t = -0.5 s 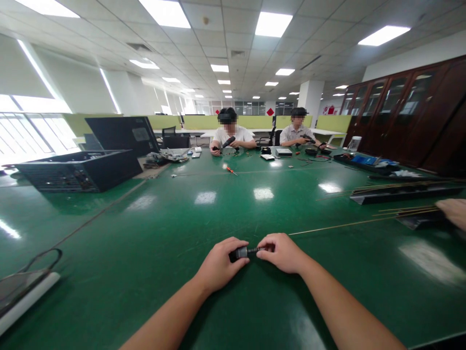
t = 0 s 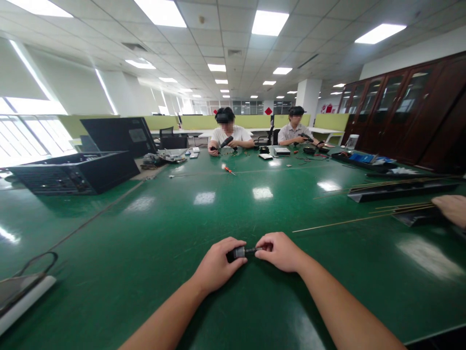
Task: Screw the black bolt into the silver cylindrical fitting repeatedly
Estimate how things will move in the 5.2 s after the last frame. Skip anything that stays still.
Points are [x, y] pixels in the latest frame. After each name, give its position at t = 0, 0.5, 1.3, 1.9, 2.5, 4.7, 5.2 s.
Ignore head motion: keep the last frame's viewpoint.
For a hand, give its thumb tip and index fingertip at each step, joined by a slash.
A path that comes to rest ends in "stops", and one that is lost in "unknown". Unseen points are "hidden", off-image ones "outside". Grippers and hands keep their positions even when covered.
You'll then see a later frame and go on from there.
silver cylindrical fitting with black shaft: [241, 252] [240, 252] [239, 253] [240, 254] [232, 252] [59, 342] [103, 307]
left hand: [244, 260]/[249, 247] [244, 260]/[248, 247] [242, 261]/[247, 248] [242, 261]/[247, 249] [235, 258]/[239, 246] unknown
right hand: [257, 254]/[255, 253] [258, 254]/[256, 252] [258, 256]/[255, 254] [257, 256]/[256, 255] [258, 257]/[257, 256] [250, 290]/[240, 276] [251, 293]/[240, 276]

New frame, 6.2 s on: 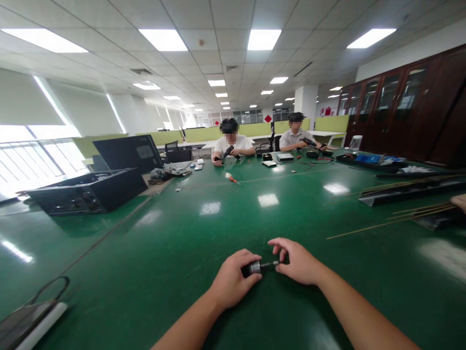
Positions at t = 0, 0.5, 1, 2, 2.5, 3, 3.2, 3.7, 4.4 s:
right hand: [281, 267]/[269, 245] [273, 272]/[266, 259] [270, 268]/[268, 266] [272, 268]/[270, 266] [273, 272]/[271, 270] stops

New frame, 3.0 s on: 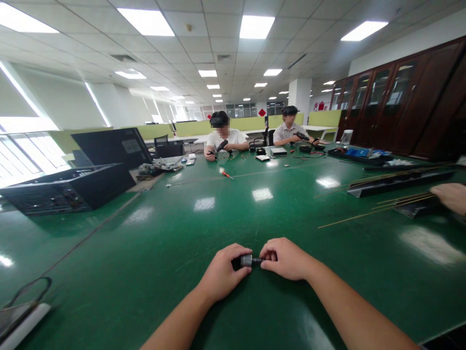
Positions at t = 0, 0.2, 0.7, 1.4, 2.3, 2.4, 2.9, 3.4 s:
silver cylindrical fitting with black shaft: [248, 261] [248, 260] [248, 261] [248, 261] [246, 257] [245, 257] [224, 246] [228, 248]
left hand: [248, 269]/[256, 256] [248, 270]/[256, 256] [248, 270]/[256, 256] [248, 270]/[256, 256] [248, 265]/[252, 253] [246, 264]/[251, 252] [226, 250]/[227, 244] [240, 247]/[230, 252]
right hand: [264, 265]/[261, 264] [264, 266]/[261, 264] [264, 266]/[262, 263] [264, 266]/[261, 264] [263, 260]/[261, 257] [264, 259]/[262, 256] [264, 256]/[263, 254] [264, 263]/[262, 259]

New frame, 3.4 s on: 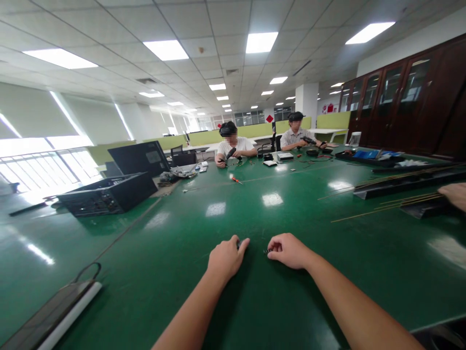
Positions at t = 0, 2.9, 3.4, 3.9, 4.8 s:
silver cylindrical fitting with black shaft: [237, 243] [102, 342] hidden hidden [251, 252]
right hand: [269, 257]/[268, 255] [266, 279]/[256, 269] [266, 281]/[255, 270] [264, 271]/[257, 261] [264, 264]/[261, 257]

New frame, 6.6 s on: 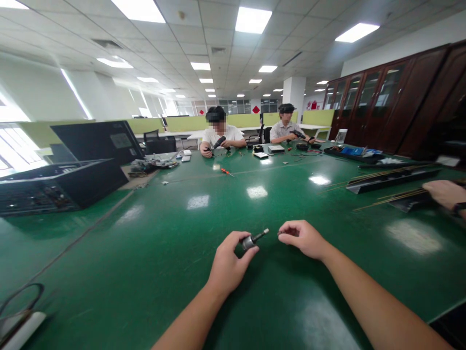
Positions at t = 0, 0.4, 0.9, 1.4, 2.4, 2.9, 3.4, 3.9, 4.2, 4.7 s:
silver cylindrical fitting with black shaft: [250, 242] [204, 233] [164, 287] outside outside [171, 335] [227, 282] [259, 252] [247, 253] [252, 255]
small black threaded nut: [279, 233] [278, 234] [279, 254] [281, 286] hidden hidden hidden hidden hidden hidden
left hand: [255, 248]/[252, 239] [215, 231]/[216, 229] unknown
right hand: [278, 238]/[278, 238] [277, 235]/[277, 236] [273, 245]/[272, 244] [289, 295]/[274, 286] [292, 307]/[266, 287] [291, 306]/[264, 284] [291, 305]/[264, 284] [279, 257]/[263, 236] [267, 262]/[253, 235] [264, 262]/[260, 256]

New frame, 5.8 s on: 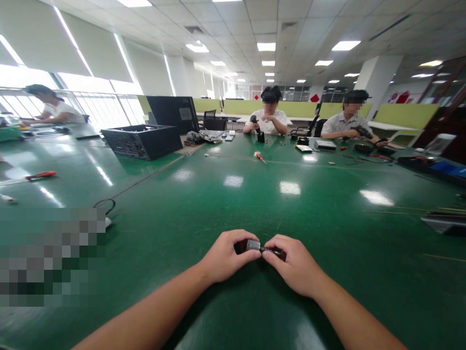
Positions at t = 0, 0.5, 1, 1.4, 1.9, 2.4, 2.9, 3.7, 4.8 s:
silver cylindrical fitting with black shaft: [254, 246] [254, 246] [254, 246] [256, 250] [257, 251] [257, 252] [256, 251] [257, 251] [255, 257]
left hand: [260, 253]/[261, 247] [260, 253]/[261, 247] [260, 254]/[261, 247] [261, 259]/[262, 249] [261, 261]/[263, 251] [262, 263]/[264, 252] [262, 261]/[263, 252] [262, 261]/[263, 251] [259, 270]/[263, 256]
right hand: [265, 254]/[263, 256] [265, 254]/[264, 256] [265, 255]/[265, 258] [266, 258]/[265, 261] [268, 265]/[267, 261] [267, 263]/[268, 262] [267, 260]/[267, 260] [268, 261]/[269, 262] [266, 265]/[265, 262]

